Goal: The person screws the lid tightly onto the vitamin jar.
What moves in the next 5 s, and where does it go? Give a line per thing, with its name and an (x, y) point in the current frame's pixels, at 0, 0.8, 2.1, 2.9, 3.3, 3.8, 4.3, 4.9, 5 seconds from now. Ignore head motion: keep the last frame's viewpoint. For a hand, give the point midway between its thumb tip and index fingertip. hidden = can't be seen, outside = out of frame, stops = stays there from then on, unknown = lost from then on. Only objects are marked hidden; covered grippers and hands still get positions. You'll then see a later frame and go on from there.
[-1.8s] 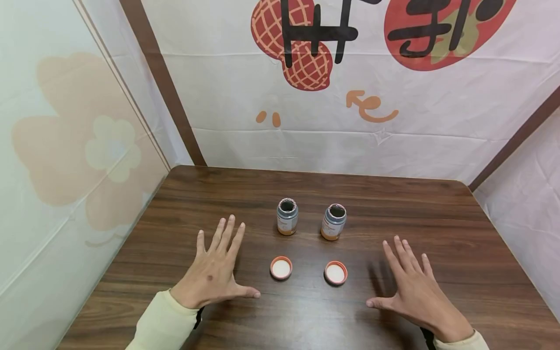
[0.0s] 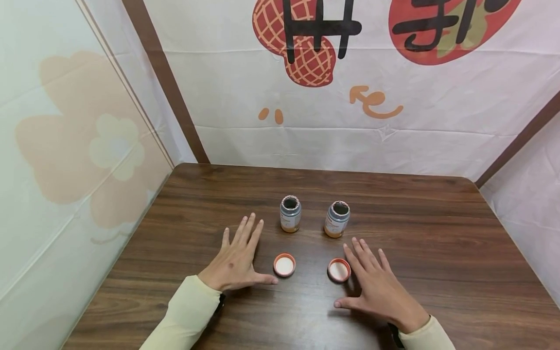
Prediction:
blue-gray vitamin jar: (291, 215) (291, 215) (291, 215) (291, 213) (291, 213) (290, 214) (289, 219) (289, 227) (288, 229)
left hand: (258, 249) (265, 225) (276, 209) (279, 208) (280, 209) (279, 211) (278, 216) (279, 226) (279, 227)
right hand: (327, 273) (306, 267) (274, 267) (274, 266) (274, 264) (274, 265) (274, 270) stops

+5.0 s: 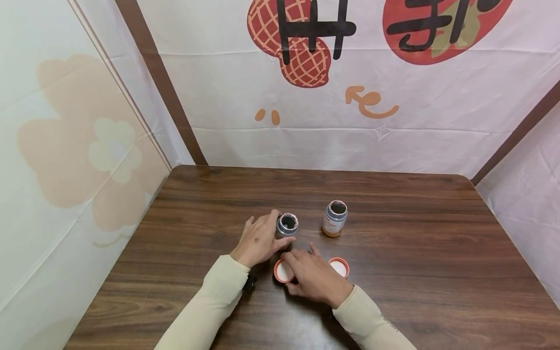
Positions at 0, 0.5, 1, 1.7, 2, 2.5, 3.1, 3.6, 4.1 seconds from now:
blue-gray vitamin jar: (286, 229) (283, 235) (279, 241) (279, 244) (278, 244) (279, 246) (275, 248) stops
gray lid with orange and white interior: (283, 271) (292, 270) (303, 267) (304, 250) (303, 248) (303, 245) (290, 245) stops
left hand: (277, 228) (274, 235) (273, 242) (273, 245) stops
right hand: (273, 270) (281, 271) (290, 269) (290, 253) (288, 249) (285, 245) (276, 244) stops

